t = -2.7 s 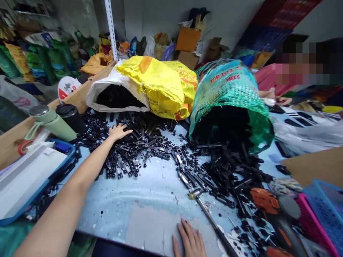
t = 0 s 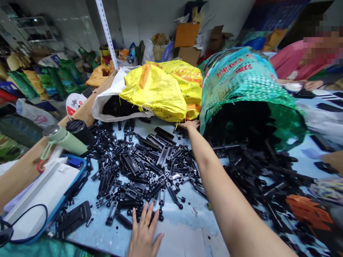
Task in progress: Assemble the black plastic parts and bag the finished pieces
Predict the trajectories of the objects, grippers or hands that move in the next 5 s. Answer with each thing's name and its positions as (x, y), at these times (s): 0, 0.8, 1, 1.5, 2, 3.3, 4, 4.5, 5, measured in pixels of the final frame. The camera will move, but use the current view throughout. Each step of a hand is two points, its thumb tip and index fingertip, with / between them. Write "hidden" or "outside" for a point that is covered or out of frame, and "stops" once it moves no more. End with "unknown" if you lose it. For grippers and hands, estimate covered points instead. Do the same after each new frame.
black plastic base channel: (165, 133) (184, 135) (184, 139) (176, 210) (178, 220) (185, 251) outside outside outside
left hand: (156, 230)/(160, 210) (154, 231)/(158, 212) (150, 223)/(153, 204) (147, 200)/(145, 185) (174, 194)/(169, 190) outside/(172, 230) outside outside outside
right hand: (176, 124)/(192, 121) (187, 141)/(189, 139) (186, 144)/(188, 141) (189, 223)/(187, 216) (182, 230)/(179, 212) outside/(186, 225) outside/(197, 252) outside outside/(216, 251)

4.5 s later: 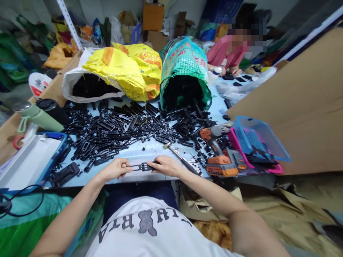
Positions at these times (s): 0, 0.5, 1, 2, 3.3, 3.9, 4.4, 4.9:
black plastic base channel: (150, 166) (165, 157) (168, 156) (168, 156) (158, 156) (160, 156) (158, 160) (158, 161)
black plastic link arm: (135, 168) (109, 160) (149, 168) hidden (145, 160) (147, 158) (145, 154) (148, 158)
left hand: (135, 170)/(128, 172) (113, 163)/(106, 168) (150, 175)/(146, 172) (133, 152)/(131, 149) (149, 157)/(147, 160) (146, 162)/(144, 167) (146, 158)/(148, 152) (147, 156)/(147, 154)
right hand: (153, 173)/(147, 163) (164, 166)/(161, 156) (154, 162)/(153, 169) (245, 121)/(255, 116) (150, 154)/(151, 147) (152, 156)/(153, 154) (152, 146)/(150, 150) (150, 152)/(152, 149)

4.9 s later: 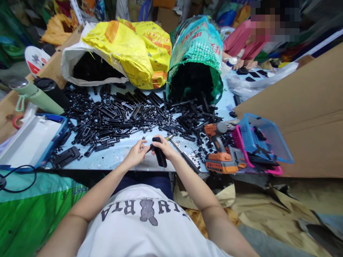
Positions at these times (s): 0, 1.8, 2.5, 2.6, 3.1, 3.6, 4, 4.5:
black plastic base channel: (160, 152) (204, 135) (152, 149) (150, 149) (151, 147) (143, 145) (145, 157) (141, 151)
left hand: (149, 146)/(149, 145) (167, 129)/(168, 128) (142, 142)/(143, 137) (143, 144)/(144, 137) (143, 143)/(146, 135) (137, 141)/(138, 135) (142, 156)/(150, 154) (142, 154)/(145, 147)
right hand: (153, 142)/(155, 140) (192, 136)/(196, 132) (149, 133)/(146, 135) (147, 134)/(145, 135) (148, 143)/(145, 132) (140, 144)/(139, 133) (152, 121)/(151, 119) (166, 111)/(165, 109)

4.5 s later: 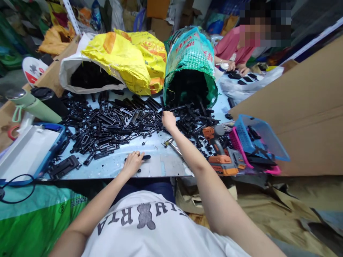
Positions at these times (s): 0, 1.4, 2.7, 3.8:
black plastic long support arm: hidden hidden (163, 161) (157, 169)
left hand: (143, 160)/(145, 153) (143, 160)/(148, 155) (152, 168)/(146, 159) (125, 160)/(128, 163)
right hand: (164, 116)/(163, 114) (179, 104)/(188, 103) (157, 164)/(158, 162) (157, 154)/(156, 152)

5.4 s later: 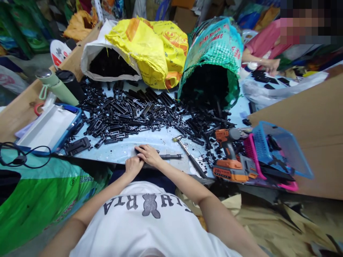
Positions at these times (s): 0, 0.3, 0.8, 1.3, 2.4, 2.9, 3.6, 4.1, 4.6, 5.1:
black plastic base channel: (146, 151) (144, 154) (153, 167) (164, 170) hidden hidden hidden hidden hidden hidden
black plastic long support arm: (170, 156) (170, 156) (168, 170) hidden hidden hidden hidden hidden hidden hidden
black plastic base channel: hidden hidden hidden hidden (148, 139) (156, 145) (156, 139) (151, 152) stops
black plastic link arm: hidden hidden hidden hidden hidden (146, 139) (145, 144) (144, 147) (146, 161) (149, 158)
left hand: (142, 159)/(139, 161) (143, 159)/(141, 158) (153, 160)/(148, 162) (155, 175)/(163, 158) (128, 119)/(129, 116) (145, 141)/(146, 136) (150, 139)/(152, 130) (145, 148)/(145, 137) (147, 151)/(151, 148) (150, 133)/(153, 135)
right hand: (139, 155)/(135, 148) (145, 159)/(144, 148) (168, 166)/(170, 165) (155, 145)/(153, 136) (153, 142)/(152, 133) (156, 138)/(151, 135) (156, 144)/(156, 131) (162, 134)/(161, 127) (182, 112)/(179, 111) (184, 124)/(188, 119)

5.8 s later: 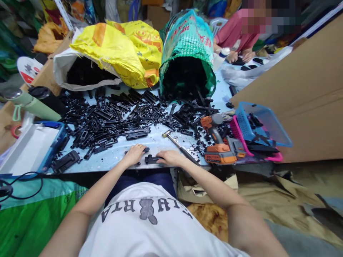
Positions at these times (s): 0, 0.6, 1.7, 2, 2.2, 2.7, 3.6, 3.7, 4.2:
black plastic long support arm: (154, 159) (154, 156) (163, 154) stops
left hand: (144, 153)/(147, 148) (151, 161)/(147, 149) (159, 124)/(159, 124) (145, 129)/(146, 127) (128, 142)/(129, 141) (129, 150)/(131, 148) (140, 160)/(137, 164) (139, 160)/(137, 164) (137, 160)/(134, 163)
right hand: (158, 164)/(158, 157) (155, 159)/(158, 155) (165, 129)/(165, 128) (164, 117)/(163, 118) (162, 119)/(162, 119) (157, 138)/(157, 138) (135, 155)/(128, 150) (138, 153)/(128, 148) (139, 154)/(131, 147)

